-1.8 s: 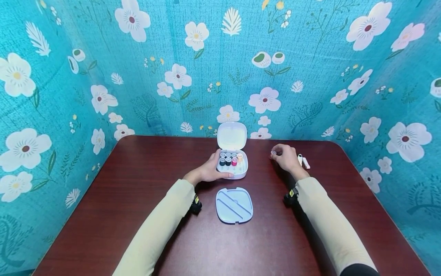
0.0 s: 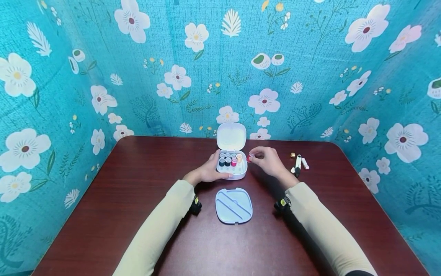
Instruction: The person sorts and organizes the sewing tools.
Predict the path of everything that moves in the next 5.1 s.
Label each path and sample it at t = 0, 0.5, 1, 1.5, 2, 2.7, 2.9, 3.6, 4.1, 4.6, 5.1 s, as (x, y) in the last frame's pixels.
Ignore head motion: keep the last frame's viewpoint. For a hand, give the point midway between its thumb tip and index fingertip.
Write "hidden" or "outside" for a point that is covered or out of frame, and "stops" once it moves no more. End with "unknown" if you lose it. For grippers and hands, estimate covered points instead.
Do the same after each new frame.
red thread spool: (250, 158) (243, 159) (240, 160) stops
right hand: (254, 156) (248, 156) (244, 157) (243, 161) (242, 160) (242, 161) (242, 161) (243, 160) (240, 164) (235, 178) (233, 191)

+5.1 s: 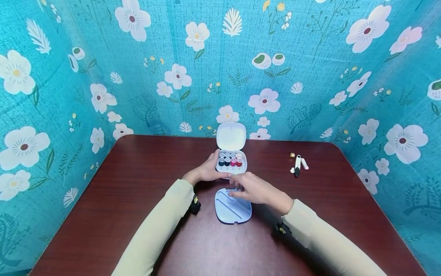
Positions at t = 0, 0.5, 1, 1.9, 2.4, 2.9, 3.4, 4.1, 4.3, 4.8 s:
light blue divider tray: (233, 206) (233, 206) (233, 205) (233, 203) (236, 196) (237, 182) (238, 173) (238, 168) (237, 166) (234, 163)
right hand: (233, 191) (231, 203) (231, 204) (231, 200) (233, 192) (237, 178) (238, 167) (238, 163) (237, 162) (236, 158)

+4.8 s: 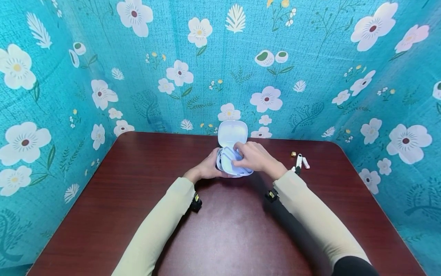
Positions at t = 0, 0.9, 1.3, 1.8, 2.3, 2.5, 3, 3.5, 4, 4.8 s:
right hand: (237, 156) (234, 152) (232, 152) (232, 154) (232, 155) (232, 156) (233, 157) (233, 158) (236, 161) (250, 144)

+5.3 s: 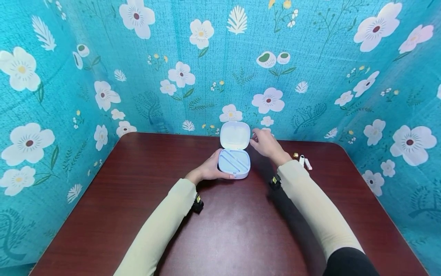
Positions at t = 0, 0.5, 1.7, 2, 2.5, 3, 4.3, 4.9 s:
right hand: (255, 136) (253, 135) (253, 135) (253, 135) (254, 136) (254, 139) (253, 149) (253, 155)

